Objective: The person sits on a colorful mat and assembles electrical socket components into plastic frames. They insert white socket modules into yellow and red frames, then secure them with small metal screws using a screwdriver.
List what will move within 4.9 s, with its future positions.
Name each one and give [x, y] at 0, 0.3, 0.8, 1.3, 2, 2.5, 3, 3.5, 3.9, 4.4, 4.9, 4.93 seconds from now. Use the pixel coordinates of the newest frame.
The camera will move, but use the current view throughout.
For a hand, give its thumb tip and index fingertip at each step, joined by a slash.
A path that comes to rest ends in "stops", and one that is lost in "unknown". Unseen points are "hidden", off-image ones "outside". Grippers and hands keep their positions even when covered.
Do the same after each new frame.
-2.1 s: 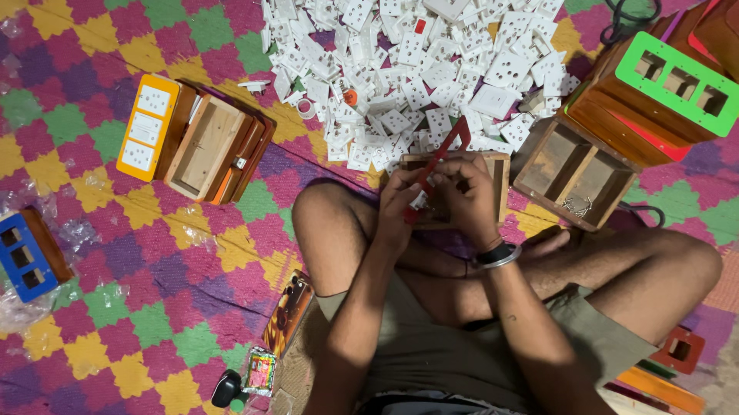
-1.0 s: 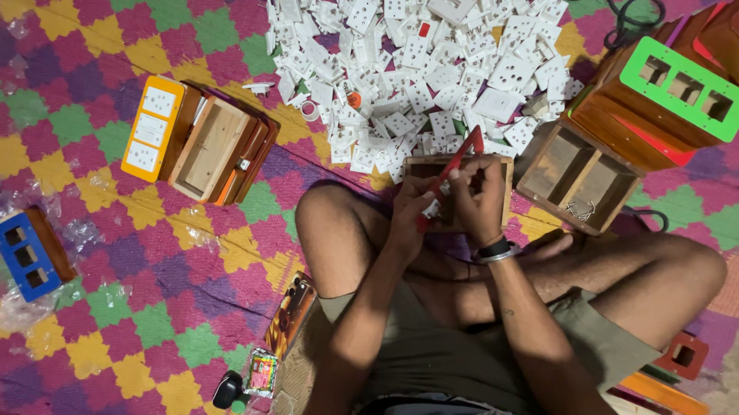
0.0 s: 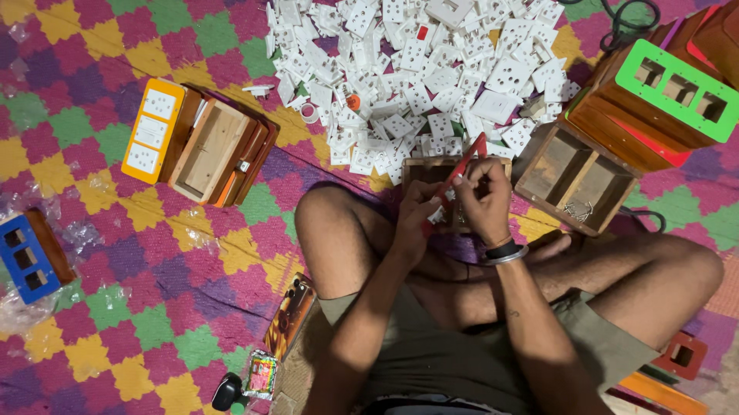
red plastic socket frame: [453, 182] [450, 182] [450, 184] [453, 186] [455, 189] [454, 186] [452, 186] [462, 186] [431, 189] [405, 167] [418, 162] [419, 163]
left hand: [435, 201]/[440, 191] [430, 200]/[435, 192] [432, 197]/[436, 190] [436, 201]/[438, 193] [440, 199]/[440, 195] [437, 198]/[440, 193] [439, 199]/[438, 193] [457, 225]/[454, 197] [448, 207]/[415, 156] [421, 173]/[388, 139] [428, 179]/[398, 138] [429, 179]/[398, 139]
right hand: [455, 182]/[472, 181] [451, 180]/[466, 180] [452, 184]/[463, 183] [455, 179]/[469, 185] [458, 179]/[469, 188] [451, 192]/[460, 186] [450, 187]/[458, 185] [502, 159]/[490, 172] [475, 178]/[466, 184] [472, 127]/[478, 120] [464, 128]/[473, 113] [465, 128]/[473, 109]

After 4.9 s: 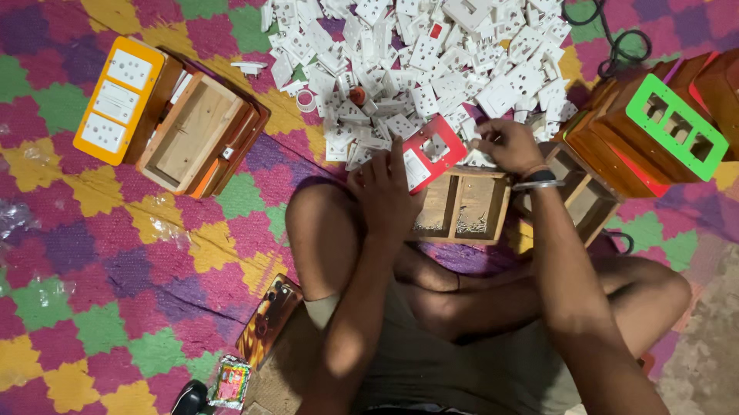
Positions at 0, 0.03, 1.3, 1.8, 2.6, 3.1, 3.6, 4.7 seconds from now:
red plastic socket frame: [413, 166] [414, 167] [415, 175] [424, 190] [425, 198] [412, 205] [413, 205] [419, 206]
white socket module: hidden hidden [488, 168] [447, 181] [449, 187] [429, 189] [433, 191] [439, 194]
left hand: [420, 184]/[396, 139] [421, 184]/[397, 140] [421, 187]/[403, 146] [431, 207]/[418, 165] [443, 214]/[421, 170] [430, 214]/[407, 174] [431, 216]/[410, 174] [433, 218]/[417, 176]
right hand: [461, 136]/[470, 120] [462, 135]/[470, 117] [499, 175]/[503, 164] [461, 185]/[464, 186] [470, 191]/[463, 188] [446, 227]/[449, 209] [454, 213]/[454, 207] [451, 205]/[463, 198]

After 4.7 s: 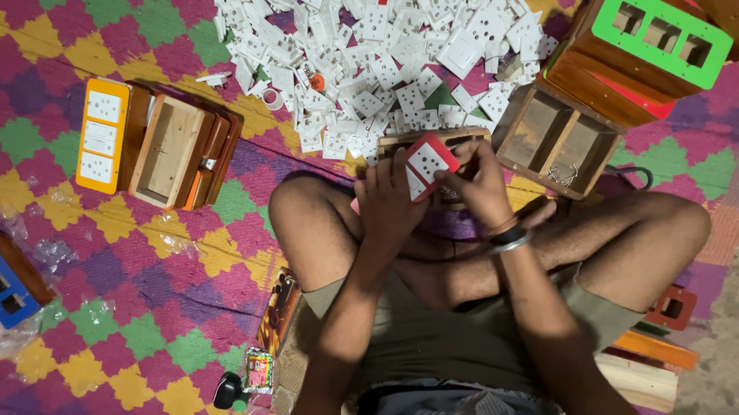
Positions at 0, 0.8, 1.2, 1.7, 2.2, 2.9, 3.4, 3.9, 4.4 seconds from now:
red plastic socket frame: [409, 179] [394, 175] [403, 176] [423, 190] [424, 190] [428, 184] [370, 168] [374, 156] [380, 163]
white socket module: [427, 163] [408, 155] [419, 158] [448, 180] [447, 182] [450, 167] [371, 142] [375, 125] [383, 132]
left hand: [427, 188]/[399, 149] [417, 185]/[381, 144] [423, 186]/[390, 146] [434, 205]/[425, 157] [437, 201]/[426, 160] [440, 219]/[462, 179] [382, 175]/[365, 128] [371, 163]/[362, 121] [366, 169]/[369, 131]
right hand: [441, 172]/[453, 162] [455, 184]/[448, 179] [458, 179]/[459, 169] [453, 171]/[452, 165] [447, 174]/[453, 166] [468, 154]/[463, 166] [434, 178]/[432, 174] [401, 195]/[393, 188] [396, 194]/[408, 195]

